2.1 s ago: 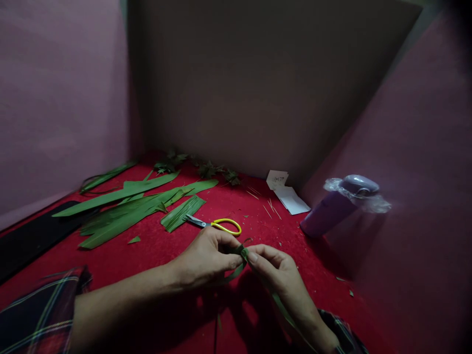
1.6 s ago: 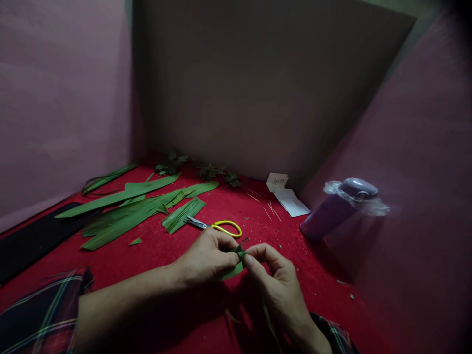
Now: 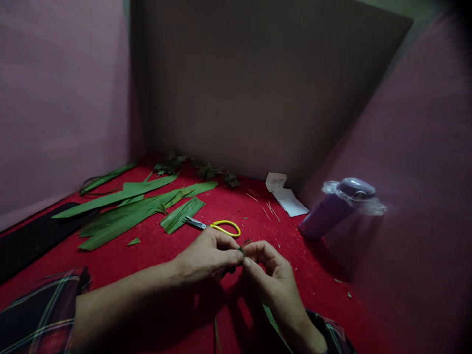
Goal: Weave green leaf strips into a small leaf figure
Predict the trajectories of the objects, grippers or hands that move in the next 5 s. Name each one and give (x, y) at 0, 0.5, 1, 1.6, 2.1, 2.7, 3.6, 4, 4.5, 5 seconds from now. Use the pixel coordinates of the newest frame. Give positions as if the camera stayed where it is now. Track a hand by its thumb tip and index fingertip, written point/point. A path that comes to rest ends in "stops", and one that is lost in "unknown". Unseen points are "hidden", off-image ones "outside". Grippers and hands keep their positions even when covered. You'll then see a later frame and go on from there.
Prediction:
small woven green leaf figure: (242, 254) (237, 260) (237, 259) (230, 242) (236, 248) (231, 238) stops
left hand: (247, 255)/(241, 267) (246, 252)/(238, 263) (244, 251)/(237, 259) (237, 234)/(231, 242) (239, 242)/(234, 254) (235, 228)/(229, 241) (238, 231)/(229, 245) (239, 231)/(233, 244) (239, 240)/(235, 246) (235, 242)/(233, 247)
right hand: (242, 256)/(242, 257) (242, 254)/(240, 255) (243, 255)/(242, 254) (244, 255)/(242, 259) (248, 242)/(244, 242) (250, 240)/(245, 231) (247, 245)/(240, 236) (241, 244)/(239, 249) (236, 237)/(242, 251) (235, 238)/(240, 252)

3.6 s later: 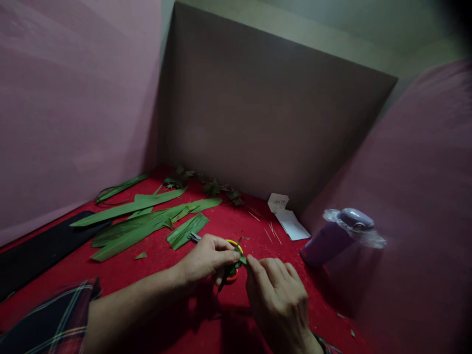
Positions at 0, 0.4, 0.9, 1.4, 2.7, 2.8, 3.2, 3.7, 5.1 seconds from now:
left hand: (244, 254)/(235, 267) (246, 254)/(239, 266) (246, 263)/(241, 269) (241, 264)/(239, 269) (238, 268)/(239, 273) (238, 268)/(239, 273) (240, 268)/(238, 275) (242, 269)/(238, 278) (241, 275)/(239, 282)
right hand: (252, 269)/(246, 258) (247, 267)/(244, 272) (243, 259)/(247, 275) (241, 261)/(245, 275) (242, 257)/(248, 268) (243, 256)/(248, 268) (240, 256)/(250, 269) (245, 260)/(252, 271) (243, 266)/(245, 272)

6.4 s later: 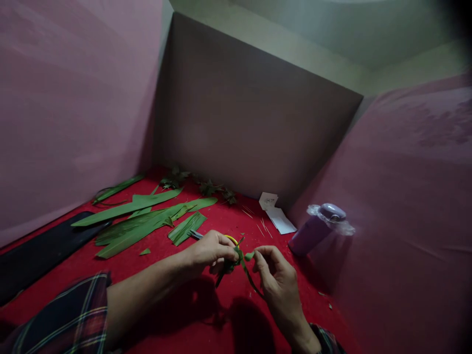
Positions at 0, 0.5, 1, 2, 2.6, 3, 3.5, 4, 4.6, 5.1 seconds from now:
small woven green leaf figure: (236, 258) (236, 258) (232, 257) (234, 261) (233, 248) (239, 252) (239, 258) (242, 258) (244, 259) (243, 263)
left hand: (238, 256)/(234, 262) (236, 257)/(233, 261) (235, 256)/(231, 260) (235, 261)/(234, 267) (234, 248)/(224, 251) (236, 256)/(235, 261) (242, 260)/(237, 267) (241, 263)/(235, 267) (246, 265)/(239, 272) (247, 270)/(239, 275)
right hand: (257, 253)/(253, 258) (257, 262)/(261, 243) (274, 275)/(269, 266) (245, 262)/(238, 257) (261, 258)/(257, 247) (250, 254)/(244, 254) (247, 256)/(244, 255) (247, 265)/(242, 260) (253, 254)/(244, 256) (252, 258)/(242, 260)

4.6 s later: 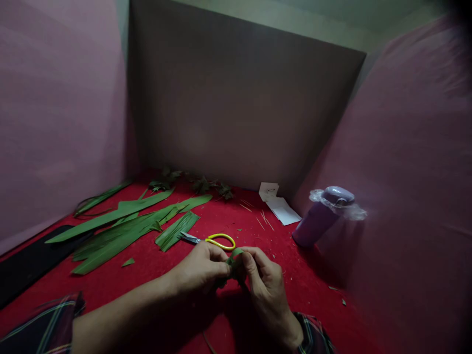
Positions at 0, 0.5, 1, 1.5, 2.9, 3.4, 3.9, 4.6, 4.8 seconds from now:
small woven green leaf figure: (235, 262) (233, 267) (231, 264) (230, 258) (224, 265) (225, 264) (226, 267) (229, 269) (230, 269)
left hand: (236, 269)/(229, 277) (237, 275)/(229, 281) (232, 272)/(233, 260) (234, 261)/(227, 249) (225, 271)/(231, 270) (232, 270)/(227, 269) (232, 275)/(228, 267) stops
right hand: (243, 256)/(235, 258) (242, 260)/(232, 263) (239, 261)/(231, 270) (240, 257)/(235, 262) (228, 262)/(221, 269) (237, 269)/(228, 274) (247, 274)/(231, 275) (238, 263)/(237, 261) (235, 262)/(240, 259)

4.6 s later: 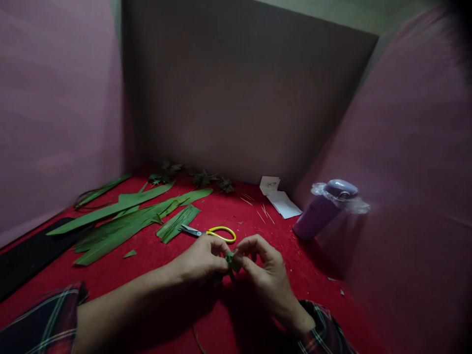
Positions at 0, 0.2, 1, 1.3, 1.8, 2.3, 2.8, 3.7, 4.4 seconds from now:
left hand: (237, 267)/(232, 262) (235, 267)/(231, 261) (236, 264)/(230, 260) (234, 264)/(230, 263) (238, 266)/(232, 263) (234, 269)/(232, 263) (233, 269)/(232, 263) (235, 263)/(229, 257) (230, 261)/(228, 251)
right hand: (239, 255)/(238, 253) (236, 253)/(241, 251) (238, 255)/(237, 255) (244, 259)/(238, 264) (238, 252)/(236, 260) (239, 253)/(235, 258) (242, 253)/(238, 260) (241, 254)/(236, 259) (236, 263)/(233, 257)

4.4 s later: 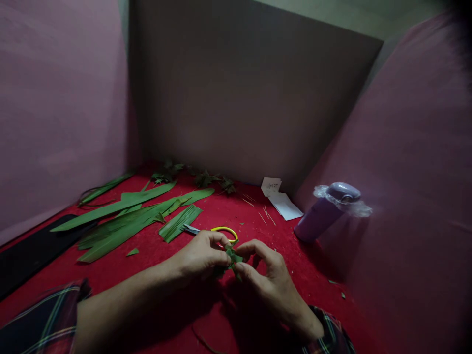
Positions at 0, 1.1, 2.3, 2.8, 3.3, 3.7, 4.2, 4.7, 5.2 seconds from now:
small woven green leaf figure: (233, 258) (233, 267) (230, 254) (232, 258) (234, 260) (235, 264) (235, 263) (235, 262) (235, 260)
left hand: (232, 261)/(231, 251) (232, 275)/(234, 271) (228, 253)/(229, 258) (233, 261)/(232, 263) (235, 265)/(233, 261) (236, 269)/(233, 265) (232, 270)/(232, 267) (238, 267)/(234, 265) (235, 263)/(232, 258)
right hand: (239, 263)/(236, 257) (231, 253)/(231, 257) (238, 253)/(236, 267) (238, 254)/(236, 259) (242, 255)/(240, 260) (240, 257)/(241, 260) (240, 256)/(242, 258) (240, 258)/(238, 259) (241, 254)/(241, 257)

